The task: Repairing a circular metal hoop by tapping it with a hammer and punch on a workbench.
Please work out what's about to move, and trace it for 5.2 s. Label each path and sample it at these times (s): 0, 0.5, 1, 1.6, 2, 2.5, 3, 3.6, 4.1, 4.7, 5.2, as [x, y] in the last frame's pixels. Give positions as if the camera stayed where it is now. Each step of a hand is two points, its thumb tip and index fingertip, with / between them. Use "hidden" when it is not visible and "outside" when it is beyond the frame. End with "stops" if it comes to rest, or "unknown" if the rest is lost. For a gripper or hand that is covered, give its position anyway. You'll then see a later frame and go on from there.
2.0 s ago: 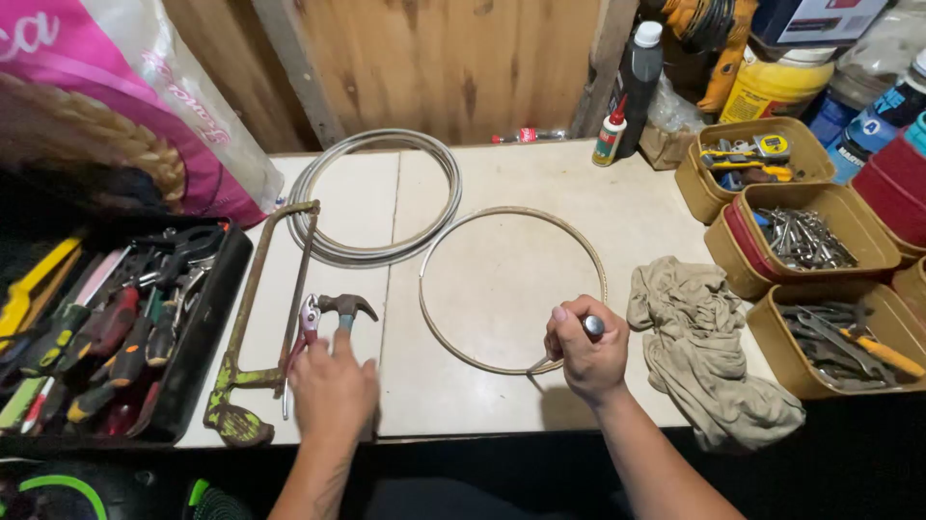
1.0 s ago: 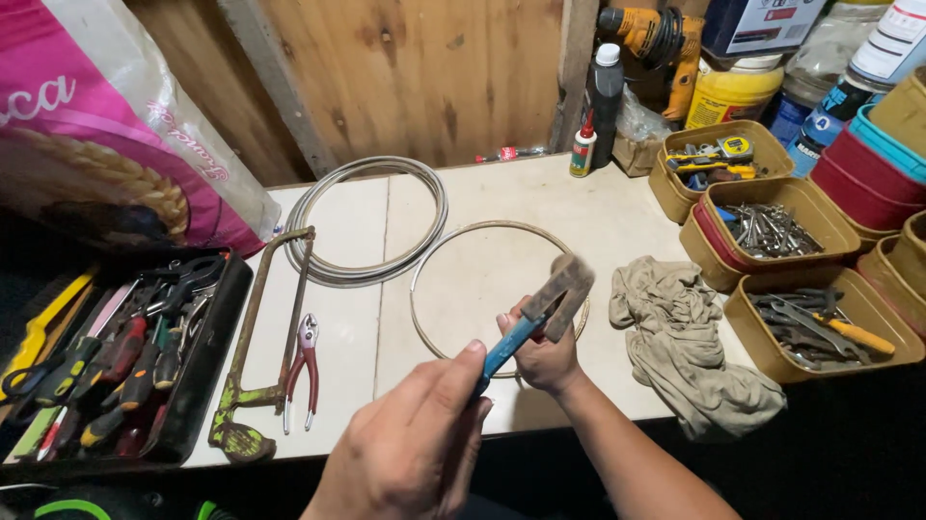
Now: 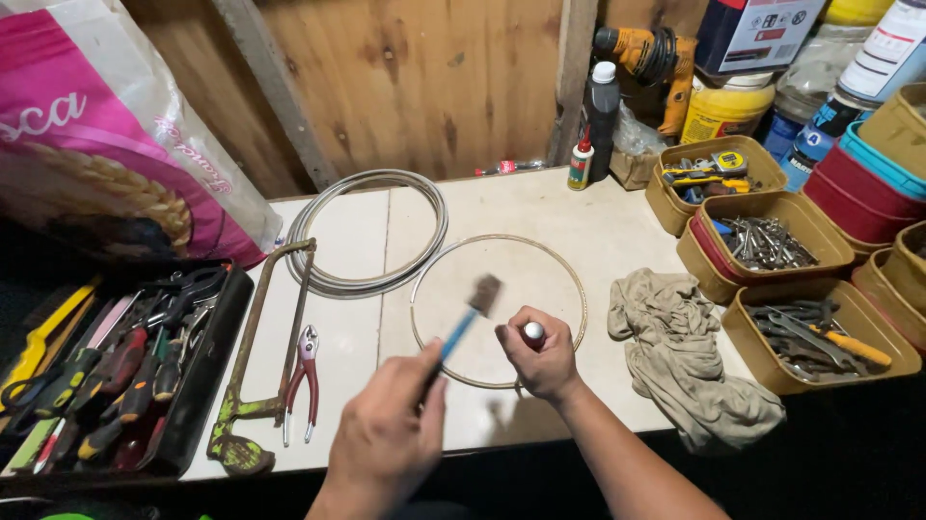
claw hammer with blue handle: [451, 341] [353, 371] [349, 384] stops
red-handled screwdriver (punch): [531, 344] [523, 356] [531, 351] [518, 353] [564, 354] [562, 357] [562, 356] [529, 347] [517, 347] [561, 347] [555, 353]
left hand: [440, 385]/[438, 339] [360, 396]/[351, 380] [465, 380]/[457, 367] stops
right hand: [500, 326]/[515, 345] [531, 320]/[506, 330] [538, 314]/[529, 350] [510, 335]/[525, 368] [627, 314]/[605, 342] [619, 319]/[599, 343] [615, 317]/[593, 339] [533, 319]/[532, 351] [519, 326]/[526, 361] [618, 317]/[599, 340] [607, 319]/[592, 344]

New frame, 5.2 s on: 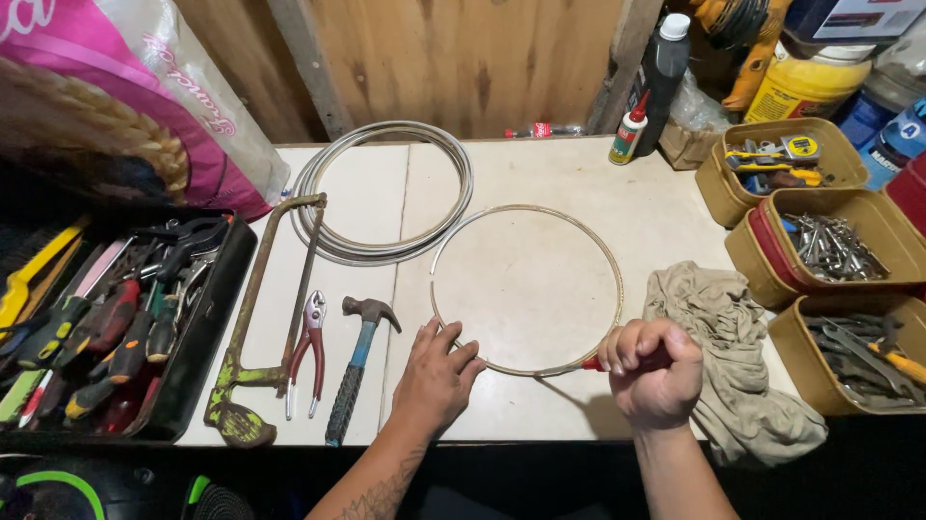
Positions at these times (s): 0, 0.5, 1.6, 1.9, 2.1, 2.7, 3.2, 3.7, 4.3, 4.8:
red-handled screwdriver (punch): [602, 361] [600, 360] [602, 357] [606, 363] [602, 361] [582, 355] [563, 356] [572, 356] [586, 358] [591, 364]
right hand: [670, 331]/[648, 356] [663, 328]/[641, 349] [667, 328]/[649, 352] [678, 335]/[656, 360] [669, 334]/[646, 358] [628, 323]/[606, 351] [583, 331]/[568, 361] [602, 330]/[592, 357] [621, 340]/[609, 357] [635, 342]/[619, 362]

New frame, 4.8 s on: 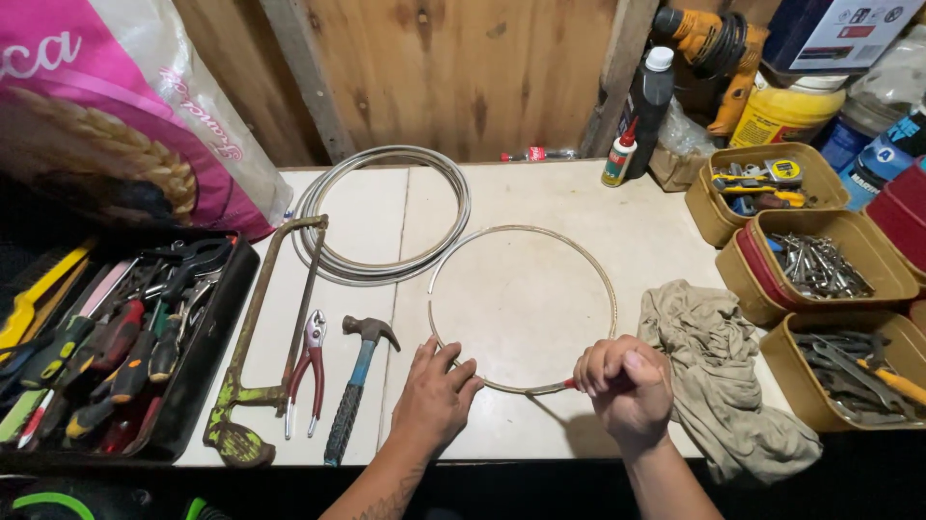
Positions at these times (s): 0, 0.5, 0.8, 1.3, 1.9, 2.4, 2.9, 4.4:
claw hammer with blue handle: [357, 378] [357, 378] [357, 378] [357, 378] [357, 378] [357, 378] [357, 378] [547, 384]
red-handled screwdriver (punch): [584, 381] [573, 374] [568, 377] [571, 376] [575, 379] [576, 379] [568, 379] [548, 370]
left hand: [479, 380]/[474, 369] [479, 380]/[474, 366] [479, 381]/[474, 367] [478, 380]/[473, 368] [478, 381]/[473, 368] [478, 380]/[472, 366] [478, 380]/[473, 367] [520, 441]/[523, 374]
right hand: [626, 359]/[611, 379] [608, 346]/[588, 363] [602, 355]/[593, 382] [600, 355]/[590, 377] [622, 359]/[607, 383] [625, 360]/[610, 383] [609, 354]/[594, 380] [515, 335]/[541, 358]

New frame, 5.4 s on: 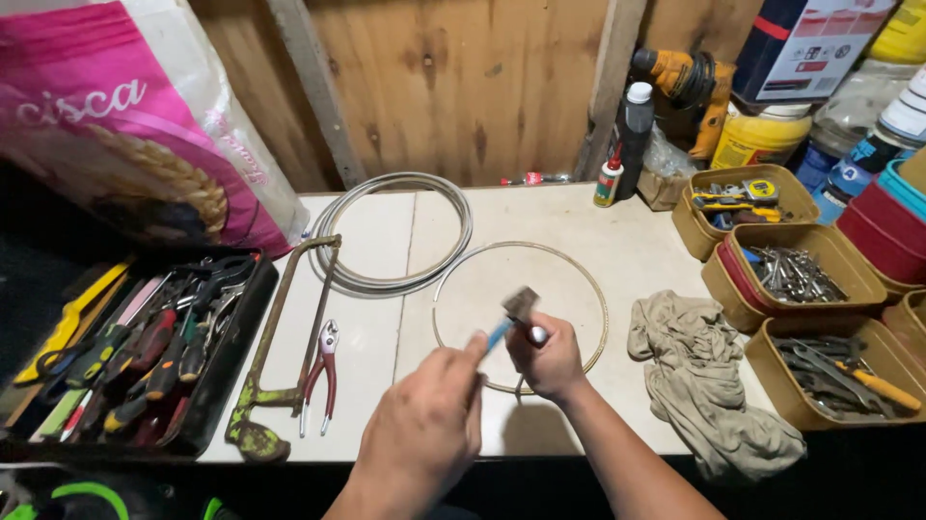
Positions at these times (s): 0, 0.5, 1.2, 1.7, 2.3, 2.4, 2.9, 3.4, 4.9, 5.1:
claw hammer with blue handle: [492, 341] [402, 362] [396, 378] [396, 378] [396, 378] [396, 378] [374, 379] stops
red-handled screwdriver (punch): [534, 348] [525, 369] [573, 357] [563, 356] [573, 357] [586, 354] [605, 361] [608, 367] [586, 358] [591, 358]
left hand: [481, 384]/[484, 333] [398, 394]/[397, 359] [493, 377]/[487, 364] [488, 376]/[488, 364] [487, 372]/[485, 356] [487, 372]/[480, 344] [442, 344]/[419, 314] [492, 377]/[489, 366] stops
right hand: [506, 325]/[522, 348] [540, 328]/[521, 344] [596, 315]/[568, 335] [578, 318]/[565, 355] [584, 325]/[571, 357] [620, 322]/[593, 349] [658, 330]/[632, 354] [660, 333]/[636, 356] [617, 318]/[598, 342] [630, 315]/[610, 340]

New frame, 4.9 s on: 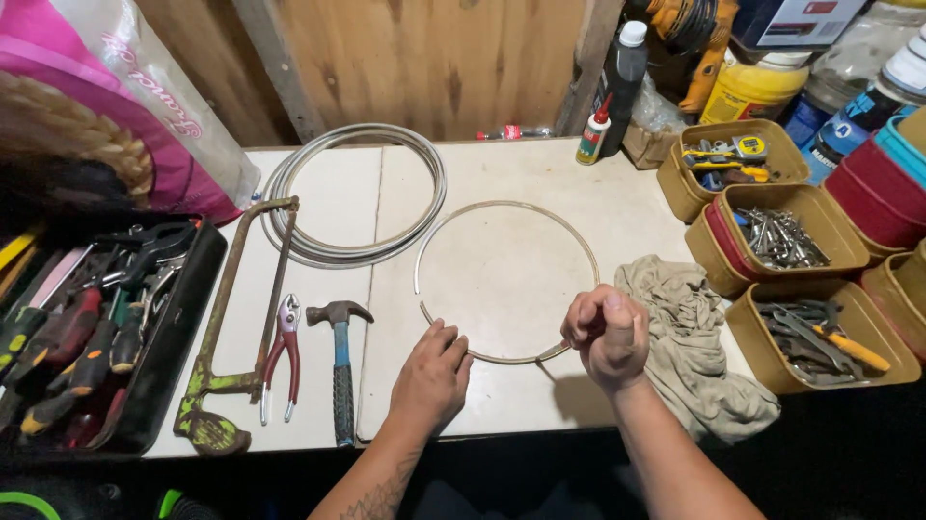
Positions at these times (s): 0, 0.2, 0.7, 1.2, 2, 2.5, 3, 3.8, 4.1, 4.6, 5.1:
claw hammer with blue handle: [342, 361] [342, 361] [342, 345] [464, 351] [685, 414] [388, 359] [377, 350] stops
red-handled screwdriver (punch): [574, 339] [580, 339] [579, 340] [566, 326] [562, 320] [558, 338] [576, 354] [560, 341] [567, 343] [620, 378] [605, 378]
thin metal hoop with a gap: [508, 282] [510, 283] [516, 283] [516, 283] [516, 283] [516, 283] [518, 289] [515, 281] [517, 281] [516, 305] [513, 304]
left hand: [470, 358]/[466, 340] [470, 359]/[466, 342] [363, 376]/[328, 350] [446, 370]/[441, 325] [523, 407]/[542, 330] [375, 380]/[376, 339] [471, 356]/[449, 327] [479, 353]/[453, 332] [478, 351]/[454, 334] [468, 356]/[449, 346] [468, 357]/[448, 349]
right hand: [608, 296]/[587, 321] [623, 293]/[599, 319] [590, 297]/[590, 330] [537, 298]/[550, 322] [529, 294]/[546, 317] [572, 295]/[544, 315] [598, 322]/[562, 333] [556, 313]/[558, 349] [572, 306]/[558, 335] [676, 353]/[641, 375] [669, 349]/[634, 372]

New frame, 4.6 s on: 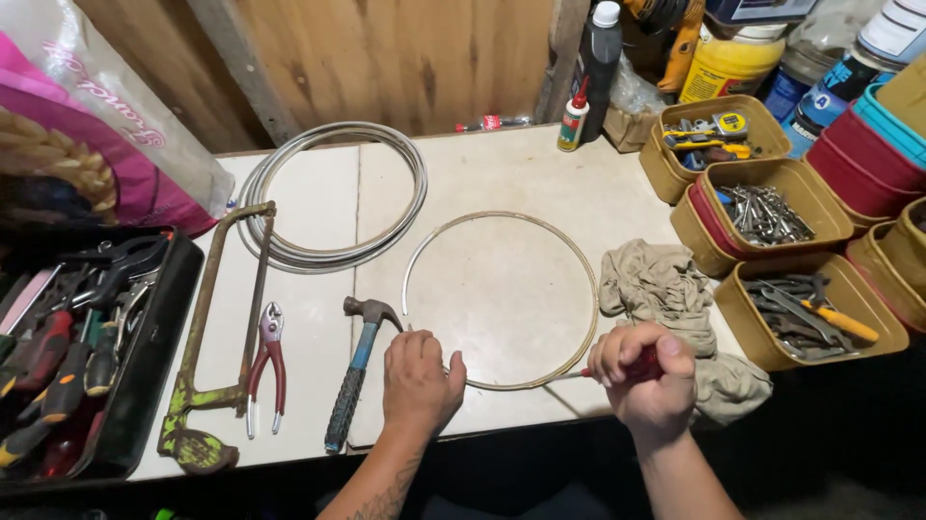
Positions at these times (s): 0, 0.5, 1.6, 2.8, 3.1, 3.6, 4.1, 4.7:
red-handled screwdriver (punch): [608, 370] [592, 371] [587, 364] [551, 348] [549, 353] [576, 348] [566, 352] [557, 348]
thin metal hoop with a gap: [501, 300] [499, 299] [502, 300] [487, 288] stops
left hand: [456, 355]/[436, 346] [456, 356]/[436, 348] [454, 360]/[431, 341] [464, 373]/[448, 371] stops
right hand: [663, 341]/[629, 366] [655, 337]/[622, 362] [635, 323]/[604, 345] [572, 312]/[562, 344] [562, 324]/[556, 351] [634, 308]/[609, 332] [621, 315]/[595, 337] [597, 307]/[572, 327]

